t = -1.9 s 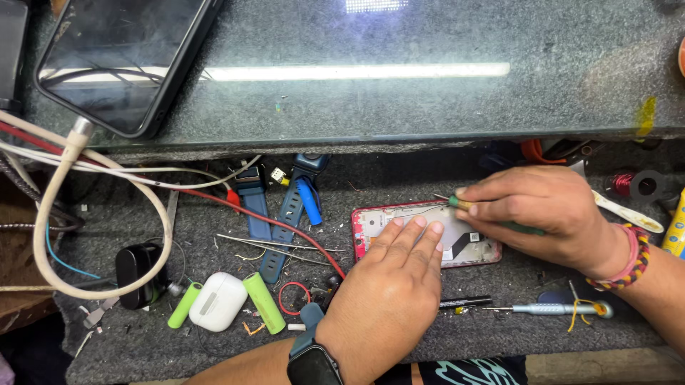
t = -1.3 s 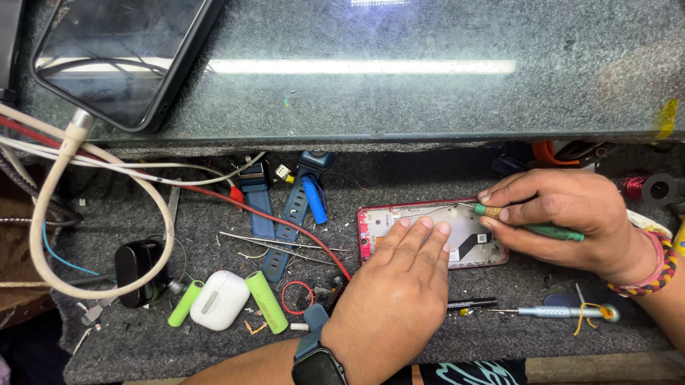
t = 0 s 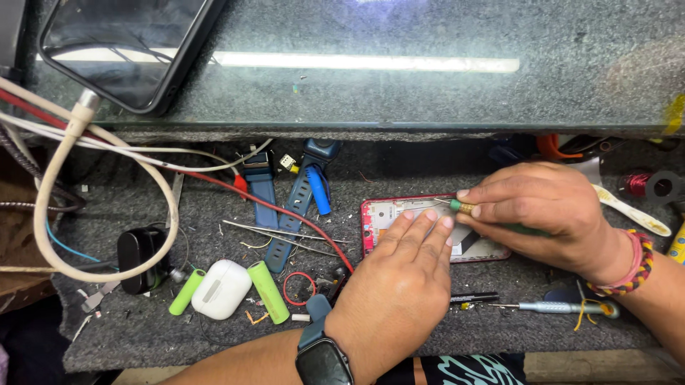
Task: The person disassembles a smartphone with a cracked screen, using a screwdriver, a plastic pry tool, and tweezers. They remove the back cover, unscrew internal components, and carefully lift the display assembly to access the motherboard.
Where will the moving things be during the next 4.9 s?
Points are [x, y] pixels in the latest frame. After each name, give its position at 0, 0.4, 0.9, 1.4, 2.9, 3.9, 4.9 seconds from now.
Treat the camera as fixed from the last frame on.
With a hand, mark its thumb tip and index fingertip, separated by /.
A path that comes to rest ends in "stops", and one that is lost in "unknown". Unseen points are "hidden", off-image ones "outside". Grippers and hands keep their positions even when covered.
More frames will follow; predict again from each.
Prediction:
red smartphone with cracked screen: [437, 228] [439, 229] [438, 230] [458, 236] [471, 218] [480, 217] [486, 221]
green-handled screwdriver: [498, 219] [512, 220] [547, 228] [611, 255] [563, 265] [589, 257] [589, 257]
left hand: [436, 281]/[444, 240] [439, 281]/[447, 238] [437, 277]/[444, 240] [444, 280]/[469, 215] [430, 263]/[441, 182] [432, 245]/[437, 196] [429, 214]/[433, 192]
right hand: [472, 222]/[477, 206] [479, 226]/[490, 217] [512, 233]/[523, 218] [561, 253]/[563, 248] [573, 283]/[565, 252] [585, 310]/[569, 271] [665, 265]/[674, 237]

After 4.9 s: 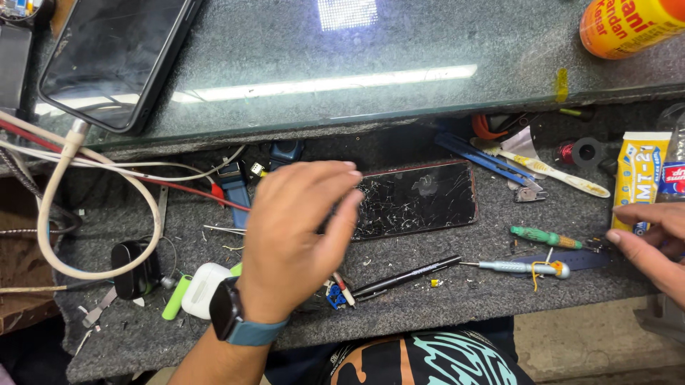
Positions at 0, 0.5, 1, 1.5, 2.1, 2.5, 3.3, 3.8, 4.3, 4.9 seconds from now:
red smartphone with cracked screen: [408, 200] [408, 200] [394, 205] [394, 212] [389, 213] [398, 218] [346, 238] [347, 223] [342, 212] [340, 211]
flat metal pry tool: [520, 144] [520, 144] [514, 149] [508, 153] [555, 176] [595, 182] [481, 173] [430, 185] [427, 184] [421, 187]
white and yellow toothbrush: [552, 173] [552, 173] [519, 193] [518, 203] [504, 216] stops
orange-strap smartwatch: [499, 126] [499, 126] [499, 126] [499, 126] [486, 150] [473, 139] stops
left hand: [356, 202]/[352, 181] [370, 222]/[360, 183] [369, 252]/[374, 191] [361, 252]/[373, 187] [362, 264]/[349, 177] [362, 251]/[361, 197] [340, 192]/[320, 154] [316, 174]/[303, 156] [313, 174]/[298, 155] [313, 173]/[295, 155]
right hand: [615, 237]/[620, 211] [542, 166]/[550, 147] [504, 155]/[548, 163] [508, 177]/[540, 150] [562, 189]/[579, 184] [583, 205]/[577, 184] [464, 193]/[457, 192] [431, 209]/[422, 194] [426, 215]/[434, 217] [423, 216]/[426, 215]

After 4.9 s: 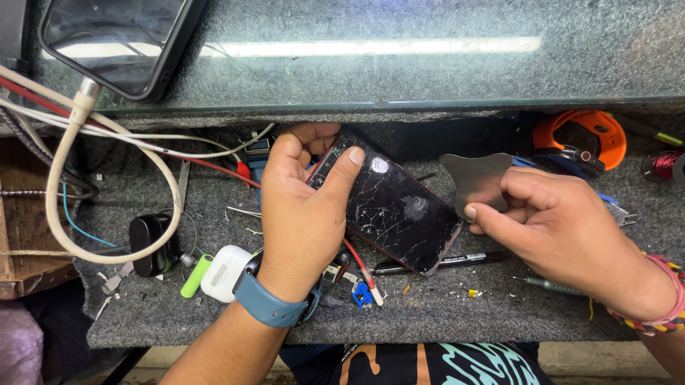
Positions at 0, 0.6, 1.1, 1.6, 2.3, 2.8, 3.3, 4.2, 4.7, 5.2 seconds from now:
red smartphone with cracked screen: [385, 202] [386, 202] [394, 214] [394, 194] [467, 212] [414, 201] [420, 201] [420, 205] [416, 211] [421, 213]
flat metal pry tool: [477, 182] [460, 195] [441, 198] [536, 158] [589, 201] [527, 164] [507, 162] [488, 164] [437, 174] [439, 167]
left hand: [357, 153]/[338, 128] [356, 153]/[341, 131] [366, 158]/[353, 132] [341, 158]/[331, 124] [453, 257]/[450, 226] [438, 219]/[448, 179] [441, 214]/[456, 175] [439, 212]/[449, 174] [438, 210]/[445, 191] [437, 216]/[444, 191]
right hand: [475, 215]/[477, 214] [467, 219]/[468, 197] [453, 213]/[449, 196] [500, 192]/[505, 190] [526, 201]/[539, 184] [500, 208]/[504, 191] [487, 197]/[495, 185] [477, 194]/[493, 188] [462, 197]/[473, 185] [462, 191]/[470, 175]

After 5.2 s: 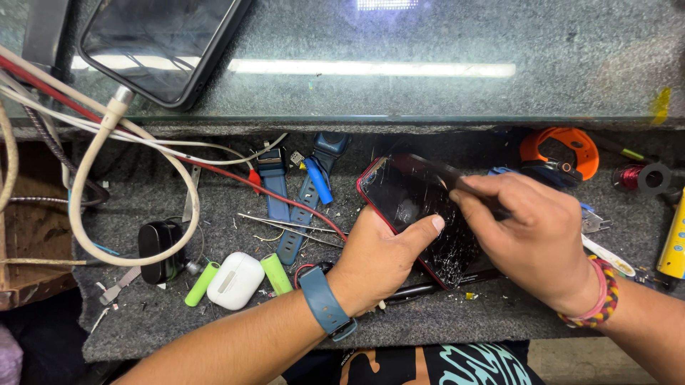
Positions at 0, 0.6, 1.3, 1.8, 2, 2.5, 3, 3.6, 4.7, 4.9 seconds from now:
red smartphone with cracked screen: [424, 219] [466, 249] [469, 245] [462, 243] [471, 241] [466, 241] [465, 240] [476, 241] [468, 244] [477, 239]
flat metal pry tool: [441, 176] [583, 151] [558, 258] [487, 287] [502, 302] [493, 303] [489, 301] [495, 173] [510, 193] [522, 153]
left hand: [440, 221]/[444, 199] [475, 253]/[497, 230] [476, 256]/[498, 241] [483, 267]/[506, 225] [475, 276]/[500, 208] [468, 274]/[493, 205] [462, 272]/[485, 203] [476, 274]/[469, 223] [488, 265]/[539, 247] [487, 275]/[525, 253]
right hand: [462, 198]/[470, 184] [542, 191]/[540, 185] [527, 240]/[547, 198] [523, 261]/[512, 237] [549, 301]/[513, 259] [533, 295]/[509, 256] [524, 287]/[504, 253] [513, 200]/[517, 147] [529, 216]/[527, 196] [523, 205]/[523, 202]

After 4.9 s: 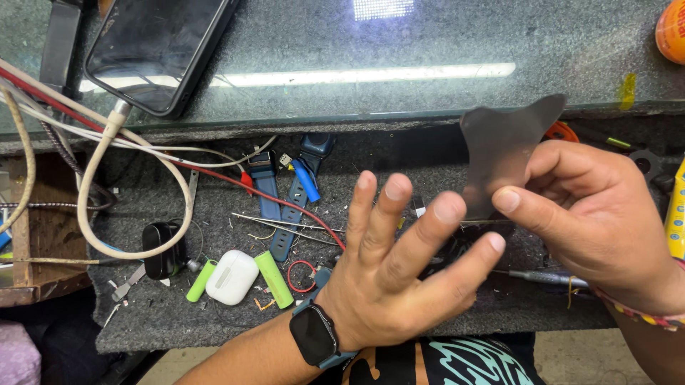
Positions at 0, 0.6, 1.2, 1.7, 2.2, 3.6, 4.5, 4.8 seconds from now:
red smartphone with cracked screen: [460, 233] [452, 220] [453, 227] [455, 227] [433, 217] [443, 199] [443, 195] [458, 195]
flat metal pry tool: [503, 148] [525, 160] [541, 159] [575, 154] [520, 195] [523, 213] [534, 197] [576, 203]
left hand: [468, 267]/[499, 243] [468, 250]/[451, 214] [441, 230]/[436, 216] [445, 242]/[443, 225] [443, 242]/[464, 206] [428, 226]/[433, 198] [441, 227]/[442, 196] [439, 223]/[443, 196]
right hand: [506, 199]/[507, 195] [503, 202]/[483, 194] [506, 198]/[486, 183] [545, 190]/[532, 192] [489, 241]/[479, 236] [500, 220]/[499, 200] [522, 212]/[513, 195] [568, 216]/[559, 195]

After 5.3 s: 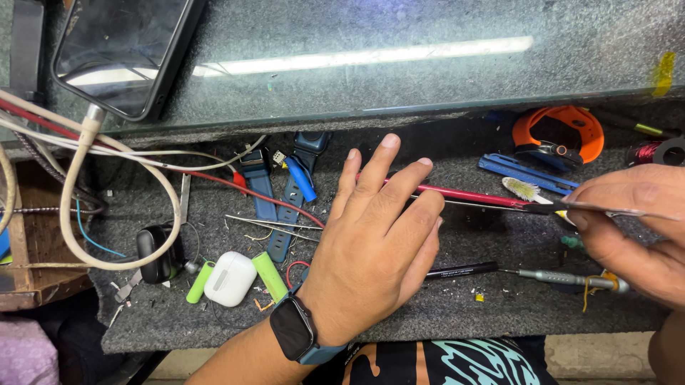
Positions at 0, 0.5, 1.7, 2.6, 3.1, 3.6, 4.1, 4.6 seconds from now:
red smartphone with cracked screen: [457, 197] [453, 200] [452, 209] [472, 211] stops
flat metal pry tool: [594, 210] [518, 224] [517, 239] [654, 189] [620, 261] [515, 276] [508, 253] [501, 248]
left hand: [434, 230]/[438, 200] [433, 235]/[436, 203] [472, 243]/[464, 220] [470, 233]/[462, 208] [468, 231]/[463, 209] [467, 231]/[464, 213] [471, 235]/[462, 214] [471, 237]/[458, 217]
right hand: [578, 218]/[578, 198] [538, 236]/[536, 206] [540, 245]/[532, 214] [614, 215]/[610, 180] [597, 269]/[594, 221] [558, 287]/[552, 244] [560, 254]/[546, 220] [548, 246]/[534, 221]

